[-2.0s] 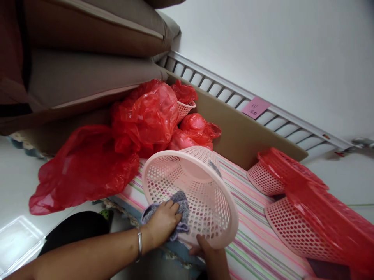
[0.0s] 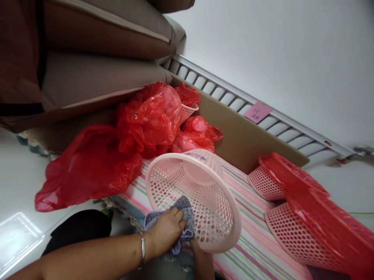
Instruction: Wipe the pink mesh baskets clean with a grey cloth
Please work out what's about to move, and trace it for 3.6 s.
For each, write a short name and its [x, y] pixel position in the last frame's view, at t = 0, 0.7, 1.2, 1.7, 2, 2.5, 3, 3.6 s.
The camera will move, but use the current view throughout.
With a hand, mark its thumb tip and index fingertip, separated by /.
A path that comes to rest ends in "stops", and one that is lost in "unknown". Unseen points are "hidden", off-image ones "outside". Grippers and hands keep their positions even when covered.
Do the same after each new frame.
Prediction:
grey cloth: [179, 221] [173, 204] [177, 213] [173, 202] [182, 221] [171, 200] [179, 217] [171, 199]
left hand: [182, 231]/[184, 227] [175, 210]/[179, 209] [179, 222]/[182, 219] [176, 204]/[178, 204] [178, 224]/[189, 219] [175, 207]/[175, 208] [179, 218]/[185, 217] [173, 204]/[176, 204]

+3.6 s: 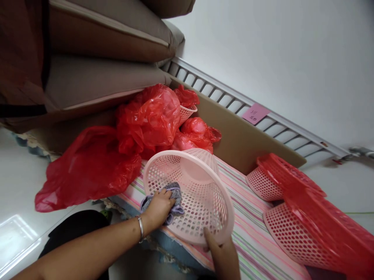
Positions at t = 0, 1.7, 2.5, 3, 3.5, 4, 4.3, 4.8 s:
pink mesh basket: [189, 196] [187, 191] [189, 195] [190, 190] [187, 188] [211, 192] [208, 191] [201, 192]
grey cloth: [170, 199] [171, 203] [179, 215] [170, 197] [177, 207] [184, 203] [184, 201] [180, 208]
left hand: [173, 204]/[175, 204] [174, 209]/[176, 209] [180, 223]/[185, 219] [172, 202]/[174, 202] [174, 221]/[185, 199] [178, 234]/[199, 233] [175, 213]/[187, 201] [168, 202]/[163, 187]
right hand: [205, 227]/[207, 223] [199, 225]/[197, 231] [186, 225]/[183, 223] [204, 222]/[204, 220] [183, 239]/[183, 222] [183, 211]/[189, 198] [180, 211]/[187, 195] [189, 216]/[188, 197]

